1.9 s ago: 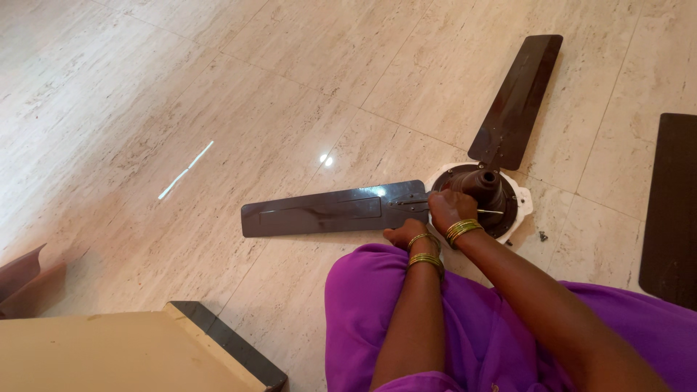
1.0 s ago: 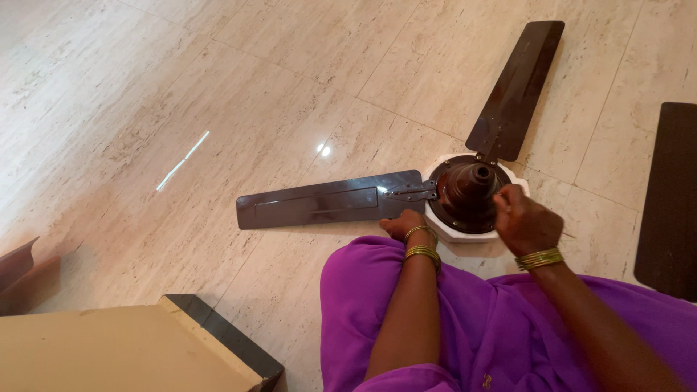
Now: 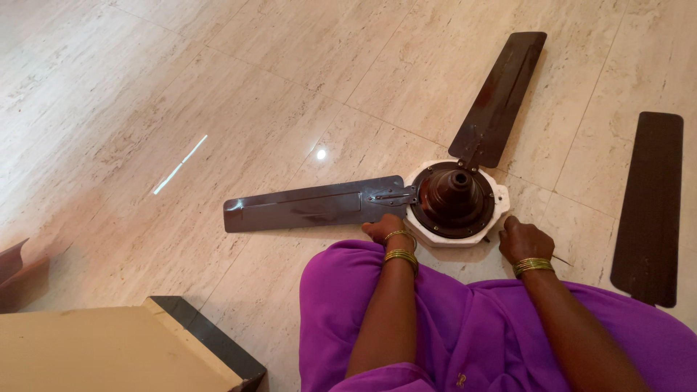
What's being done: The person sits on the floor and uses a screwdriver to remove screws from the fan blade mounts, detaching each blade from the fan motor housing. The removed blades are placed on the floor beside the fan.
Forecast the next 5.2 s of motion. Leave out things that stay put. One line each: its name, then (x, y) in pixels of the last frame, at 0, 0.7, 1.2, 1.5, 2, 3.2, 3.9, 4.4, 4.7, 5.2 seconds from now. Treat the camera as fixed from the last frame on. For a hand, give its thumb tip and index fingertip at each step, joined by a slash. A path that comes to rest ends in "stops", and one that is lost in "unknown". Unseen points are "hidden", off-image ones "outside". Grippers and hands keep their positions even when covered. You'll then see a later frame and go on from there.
dark brown fan blade: (316, 206) (326, 188) (412, 145) (495, 134) (660, 145) (636, 216) stops
yellow screwdriver: (553, 256) (533, 219) (542, 242) (548, 258) (660, 260) hidden (534, 261) (544, 265) stops
left hand: (385, 221)/(373, 222) (388, 208)/(377, 206) (431, 218)/(429, 199) (472, 218)/(475, 194) (436, 197)/(427, 185) (429, 204)/(427, 196) (427, 201)/(427, 194) (445, 240)/(445, 240) (445, 250)/(447, 251) (441, 262)/(443, 259)
right hand: (501, 233)/(510, 229) (509, 205)/(505, 203) (507, 225)/(491, 221) (528, 250)/(525, 253) (672, 210)/(683, 227) (641, 254)/(648, 258) (487, 239)/(490, 239) (493, 234)/(502, 231) (494, 226)/(495, 220) (498, 226)/(501, 224)

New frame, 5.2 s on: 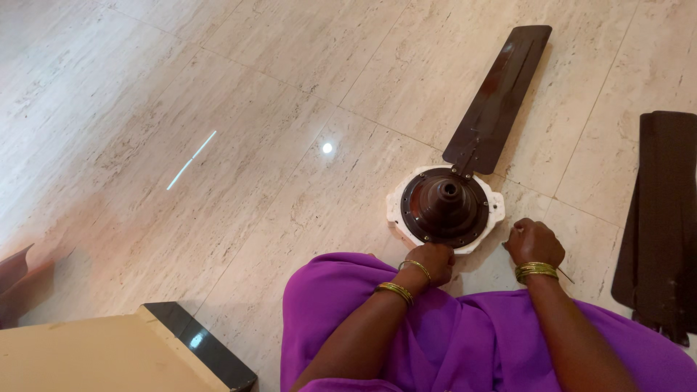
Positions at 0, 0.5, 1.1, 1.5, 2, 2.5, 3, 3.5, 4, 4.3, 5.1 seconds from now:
brown fan motor with blade: (445, 207) (443, 211) (444, 213) (439, 211) (429, 207) (416, 206) (409, 204) (407, 199) (410, 204) stops
white foam base: (446, 211) (443, 215) (444, 218) (439, 215) (430, 211) (417, 212) (412, 210) stops
yellow screwdriver: (559, 270) (509, 216) (509, 216) (502, 219) (496, 229) (482, 242) (474, 243) stops
left hand: (448, 269)/(450, 266) (444, 286)/(451, 277) (446, 284)/(455, 274) (434, 274)/(435, 271) (431, 266)/(432, 261) (436, 267)/(436, 262) (435, 267)/(435, 263) (453, 214)/(449, 211) (433, 203)/(411, 172) (427, 201)/(401, 172) (429, 204)/(405, 173)
right hand: (512, 230)/(516, 228) (496, 205)/(501, 198) (494, 206)/(497, 197) (486, 208)/(492, 200) (474, 223)/(486, 211) (459, 243)/(466, 223) (451, 246)/(459, 227) (452, 244)/(458, 229) (451, 245)/(461, 228) (450, 247)/(461, 233) (450, 247)/(462, 234)

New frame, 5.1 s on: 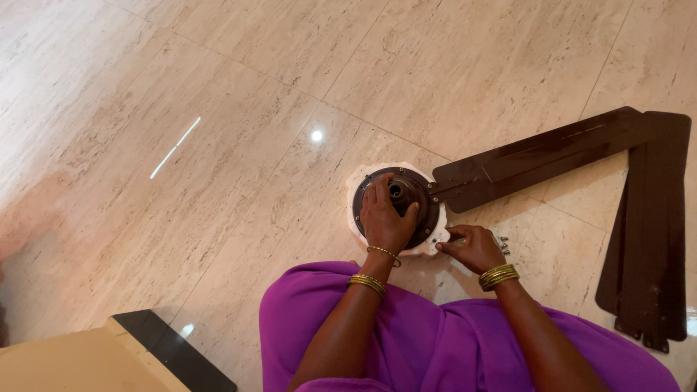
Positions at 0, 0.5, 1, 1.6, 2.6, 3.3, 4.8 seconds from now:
yellow screwdriver: (462, 241) (463, 241) (464, 241) (463, 241) (462, 239) (485, 221) (534, 129)
left hand: (415, 206)/(391, 174) (416, 208)/(391, 176) (416, 208)/(392, 177) (417, 209)/(392, 177) (417, 209)/(382, 174) (419, 213)/(383, 176) (421, 219)/(385, 178)
right hand: (437, 247)/(450, 233) (437, 248)/(448, 234) (437, 248)/(448, 235) (438, 249)/(448, 238) (437, 249)/(449, 232) (465, 222)/(472, 217) (525, 128)/(542, 117)

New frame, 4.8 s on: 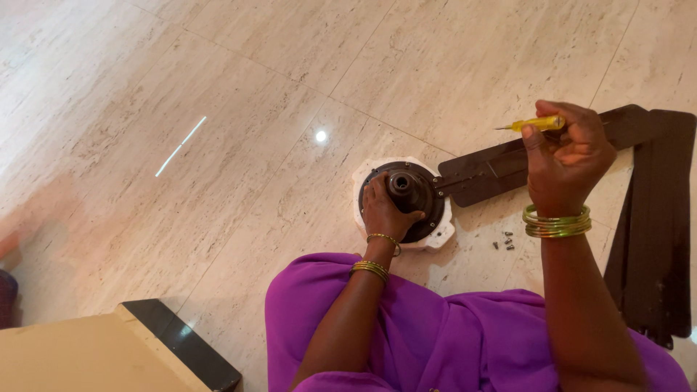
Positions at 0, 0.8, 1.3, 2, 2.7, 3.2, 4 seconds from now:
yellow screwdriver: (534, 124) (519, 156) (512, 154) (465, 172) (463, 175) stops
right hand: (525, 124)/(542, 113) (516, 156)/(530, 143) (510, 155)/(521, 141) (463, 172)/(467, 164) (462, 174)/(463, 164) (458, 173)/(464, 168) (453, 173)/(461, 150)

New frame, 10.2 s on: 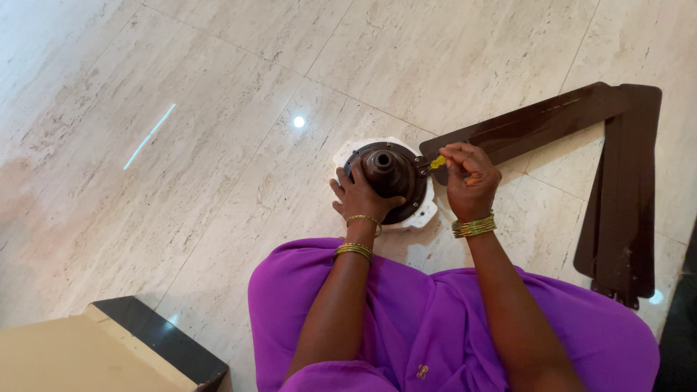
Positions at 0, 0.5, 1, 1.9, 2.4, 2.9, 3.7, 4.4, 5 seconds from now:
right hand: (446, 158)/(444, 150) (447, 158)/(459, 146) (448, 157)/(453, 150) (445, 156)/(452, 152) (447, 157)/(453, 154) (449, 156)/(454, 150) (454, 156)/(461, 142) (452, 155)/(463, 149) (453, 152)/(466, 150)

